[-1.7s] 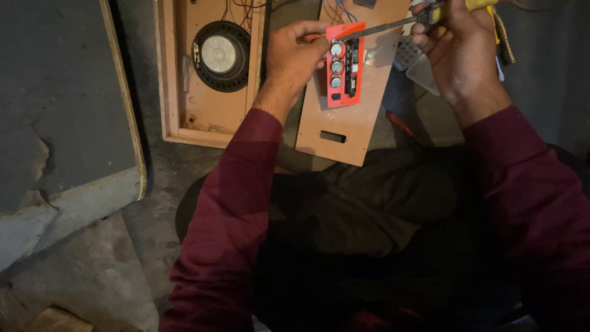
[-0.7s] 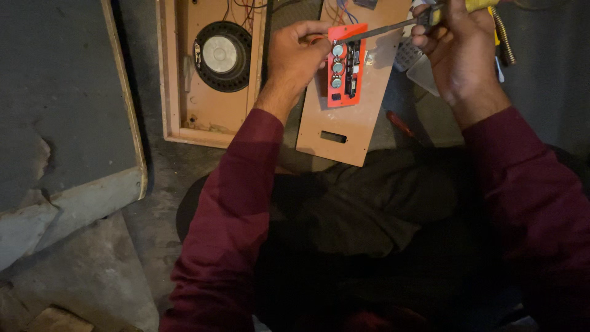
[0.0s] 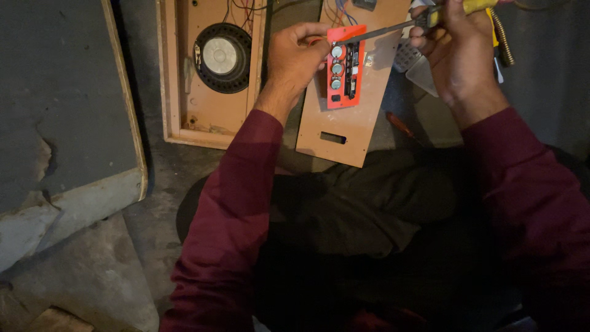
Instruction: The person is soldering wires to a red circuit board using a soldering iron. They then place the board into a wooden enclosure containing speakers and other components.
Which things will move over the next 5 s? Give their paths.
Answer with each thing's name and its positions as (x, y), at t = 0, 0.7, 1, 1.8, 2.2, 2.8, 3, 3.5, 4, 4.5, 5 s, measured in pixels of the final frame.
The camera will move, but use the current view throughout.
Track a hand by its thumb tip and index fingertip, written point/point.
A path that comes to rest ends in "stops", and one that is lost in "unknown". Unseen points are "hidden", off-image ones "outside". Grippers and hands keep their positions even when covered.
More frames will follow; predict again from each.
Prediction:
yellow soldering iron: (439, 14) (444, 12) (446, 9) (452, 5) (452, 4) (449, 3) (452, 3) (456, 2) (454, 5) (461, 2) (460, 3)
left hand: (327, 44)/(330, 31) (328, 40)/(330, 29) (329, 39)/(331, 27) (329, 38)/(332, 27) (330, 37)/(332, 25) (329, 38)/(331, 26) (329, 39)/(331, 25) stops
right hand: outside/(429, 4) outside outside outside outside outside outside outside outside outside outside

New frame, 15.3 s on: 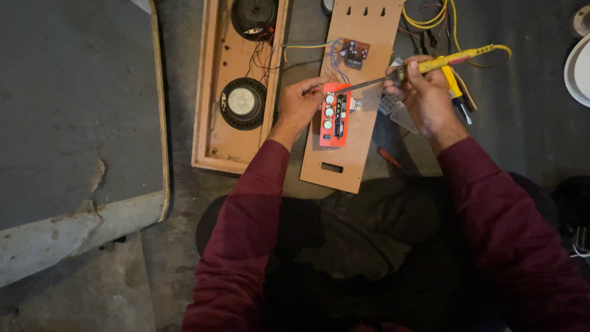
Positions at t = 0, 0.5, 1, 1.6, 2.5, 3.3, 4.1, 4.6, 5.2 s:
yellow soldering iron: (413, 70) (414, 70) (414, 70) (413, 71) (456, 60) (457, 62) (446, 71) stops
left hand: (322, 93)/(325, 82) (324, 94)/(327, 83) (323, 94)/(325, 83) (322, 98)/(325, 83) (326, 94)/(328, 81) (326, 91)/(331, 78) (326, 91)/(331, 82) (326, 93)/(330, 82) (335, 91)/(335, 74)
right hand: (415, 62)/(407, 64) (414, 63)/(408, 63) (412, 63)/(408, 63) (405, 67)/(404, 66) (465, 42)/(451, 49) (458, 61)/(451, 58) (397, 76)/(388, 78) (358, 110)/(352, 105) (362, 104)/(355, 106)

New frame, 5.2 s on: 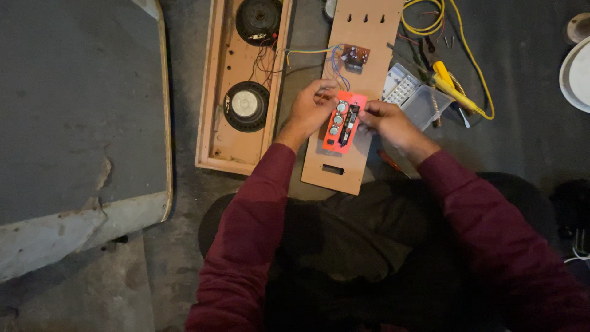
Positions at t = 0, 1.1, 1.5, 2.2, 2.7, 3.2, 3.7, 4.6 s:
red circuit board panel: (345, 122) (346, 115) (337, 119) (338, 118) (340, 107) (338, 106) (342, 112) (344, 114)
yellow soldering iron: (438, 81) (438, 81) (438, 81) (438, 81) (438, 81) (445, 82) (446, 77) (459, 72)
left hand: (336, 101)/(336, 85) (340, 135)/(335, 110) (320, 116)/(323, 110) (321, 116)/(315, 103) (321, 107)/(320, 100) (321, 109)/(319, 104) (324, 112)/(322, 108) (327, 115)/(325, 106)
right hand: (362, 113)/(355, 116) (371, 104)/(365, 110) (364, 117)/(360, 111) (365, 117)/(364, 120) (404, 103)/(411, 95) (419, 93)/(426, 70) (442, 77)/(448, 66) (469, 64)/(482, 55)

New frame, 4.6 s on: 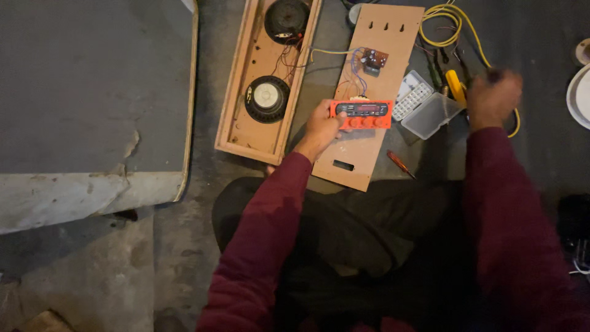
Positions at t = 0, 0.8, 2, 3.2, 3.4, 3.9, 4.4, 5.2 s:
red circuit board panel: (361, 114) (367, 115) (368, 116) (366, 117) (366, 117) (364, 101) (367, 105) (366, 108)
yellow soldering iron: (472, 85) (485, 86) stops
left hand: (345, 114)/(344, 106) (346, 120)/(342, 98) (348, 128)/(365, 98) (348, 130)/(361, 98) (350, 126)/(362, 96) (356, 105)/(346, 73) (360, 106)/(344, 75) (351, 100)/(350, 78)
right hand: (482, 79)/(494, 72) (388, 113)/(387, 109) (386, 109)/(384, 107) (365, 135)/(372, 104) (364, 133)/(372, 103) (383, 107)/(374, 110) (394, 98)/(378, 111) (397, 96)/(381, 114)

